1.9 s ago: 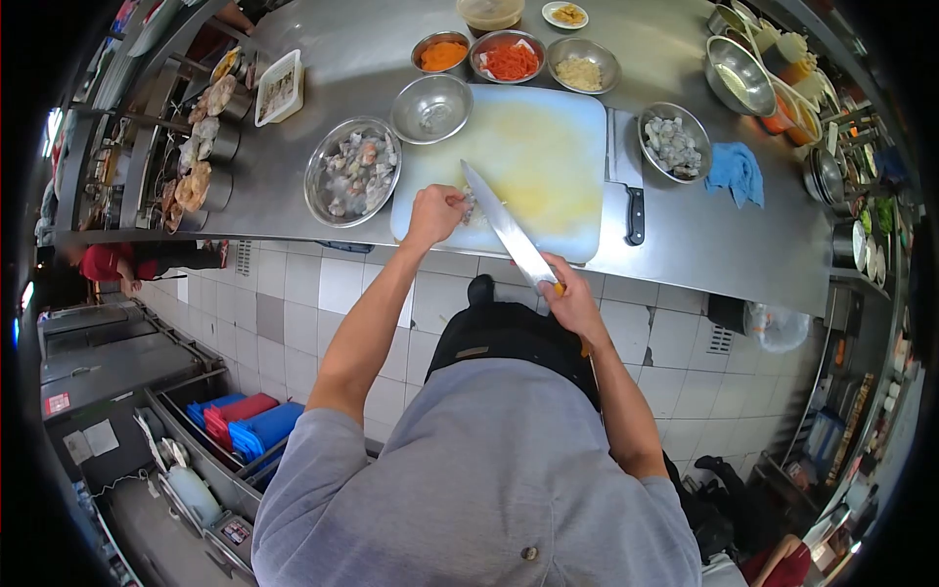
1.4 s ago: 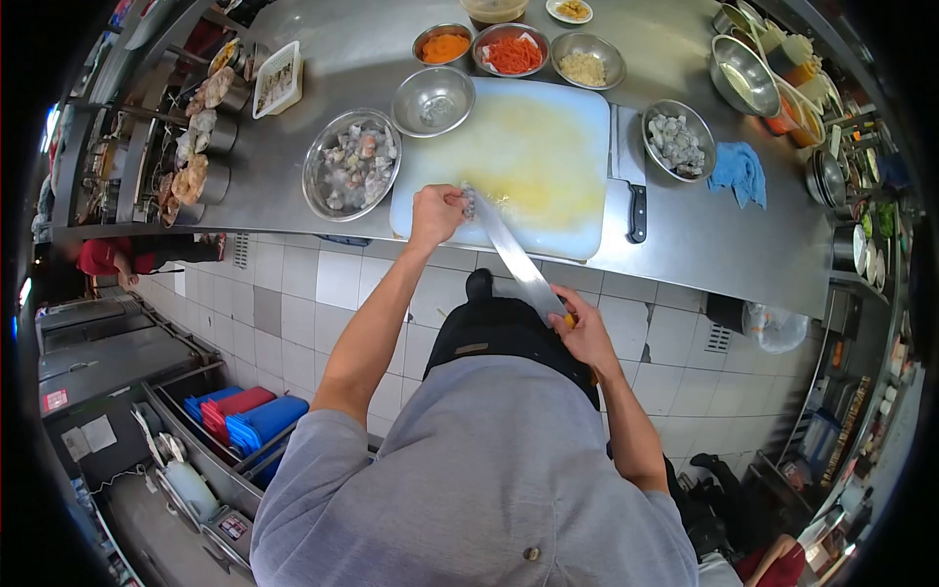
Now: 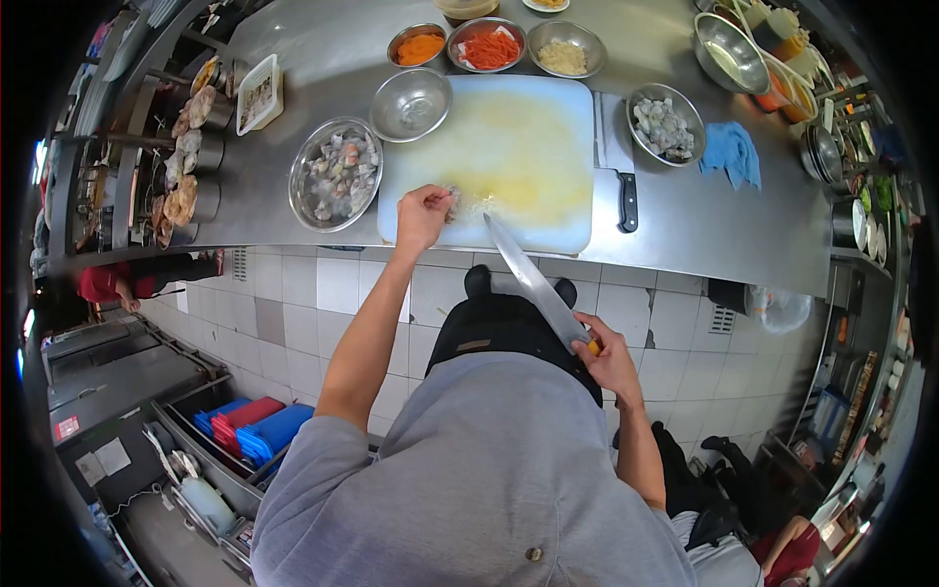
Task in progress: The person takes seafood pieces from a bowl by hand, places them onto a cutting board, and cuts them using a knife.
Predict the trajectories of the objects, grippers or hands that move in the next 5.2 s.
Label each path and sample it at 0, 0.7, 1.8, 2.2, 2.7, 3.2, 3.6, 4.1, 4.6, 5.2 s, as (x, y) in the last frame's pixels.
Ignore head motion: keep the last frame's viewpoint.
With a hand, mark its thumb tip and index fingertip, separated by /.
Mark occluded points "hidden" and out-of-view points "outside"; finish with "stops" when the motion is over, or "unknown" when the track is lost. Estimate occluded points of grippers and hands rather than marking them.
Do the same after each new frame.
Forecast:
long knife with yellow handle: (547, 298) (540, 277) (533, 269) (560, 265) (544, 261) (521, 262) (526, 263) (529, 267) (554, 269) (550, 269)
left hand: (451, 200)/(445, 199) (442, 197)/(442, 194) (405, 149)/(407, 154) (410, 112)/(409, 105) (446, 203)/(445, 195) (446, 223)/(443, 213) (425, 215)/(424, 218) (404, 132)/(400, 129) (395, 113)/(400, 104) (385, 108)/(389, 103)
right hand: (575, 347)/(575, 314) (570, 320)/(570, 289) (562, 307)/(559, 274) (589, 319)/(592, 286) (576, 313)/(577, 281) (557, 300)/(550, 268) (558, 302)/(552, 269) (561, 305)/(555, 273) (586, 322)/(587, 290) (583, 320)/(583, 289)

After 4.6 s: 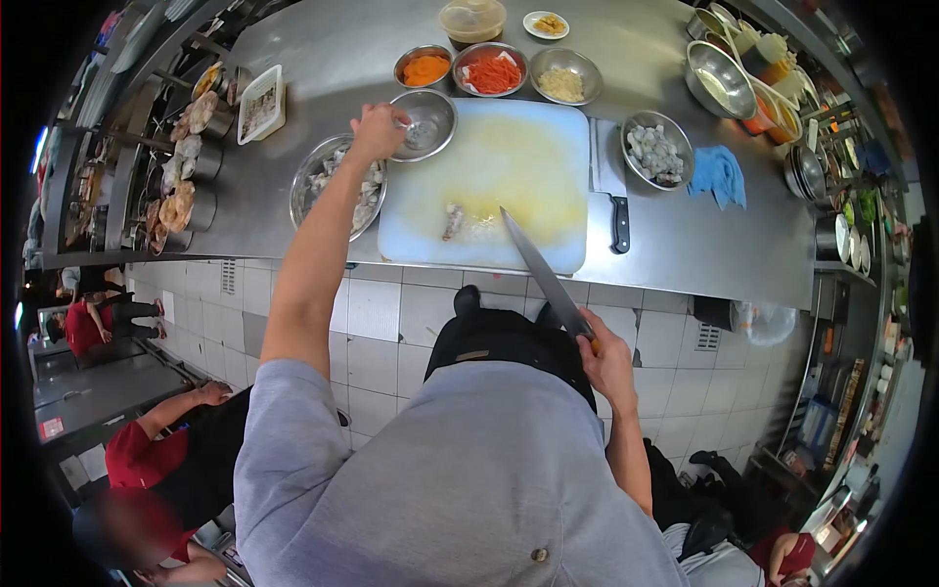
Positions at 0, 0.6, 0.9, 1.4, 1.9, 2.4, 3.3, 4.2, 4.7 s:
long knife with yellow handle: (552, 288) (548, 288) (549, 287) (522, 271) (524, 268) (560, 289) (566, 315) (547, 295) (547, 295)
raw grey shrimp: (452, 222) (452, 222) (452, 222) (450, 228) (448, 230) (452, 222) (565, 191) hidden hidden
left hand: (400, 133)/(405, 124) (391, 127)/(394, 122) (428, 174)/(421, 177) (454, 237)/(443, 225) (448, 239)/(442, 232) (447, 237)/(446, 223) (570, 192)/(570, 187) (342, 214)/(340, 206) (319, 177)/(313, 173)
right hand: (582, 338)/(583, 308) (580, 337)/(580, 307) (580, 337)/(583, 313) (563, 311)/(562, 292) (569, 300)/(553, 276) (604, 321)/(600, 310) (597, 350)/(596, 337) (582, 336)/(582, 324) (579, 335)/(579, 323)

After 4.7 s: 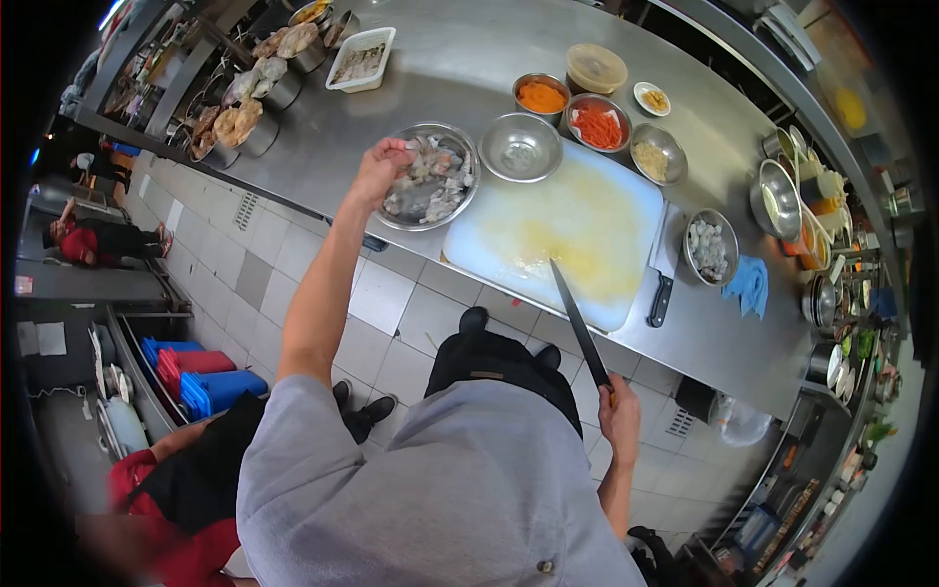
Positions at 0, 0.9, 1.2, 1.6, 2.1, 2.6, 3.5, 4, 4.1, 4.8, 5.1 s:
long knife with yellow handle: (587, 345) (594, 337) (595, 332) (586, 317) (578, 302) (576, 316) (572, 366) (593, 363) (595, 364) (587, 347) (586, 346)
raw grey shrimp: (412, 153) (525, 238) (545, 248) (549, 245) (545, 247) (541, 253) (543, 254) (549, 247) (545, 245) (545, 254) (550, 258)
left hand: (413, 156)/(408, 149) (525, 249)/(524, 235) (533, 244)/(525, 238) (546, 257)/(538, 244) (543, 252)/(537, 237) (541, 250)/(531, 240) (542, 248)/(532, 248) (553, 256)/(540, 246) (542, 254)/(535, 247) (534, 244)/(535, 243) (533, 253)/(538, 250)
right hand: (604, 388)/(608, 377) (612, 387)/(617, 376) (607, 385)/(613, 367) (594, 361)/(604, 335) (583, 339)/(592, 312) (584, 354)/(593, 328) (583, 410)/(591, 382) (602, 415)/(613, 390) (604, 416)/(614, 390) (598, 392)/(606, 365) (597, 390)/(606, 362)

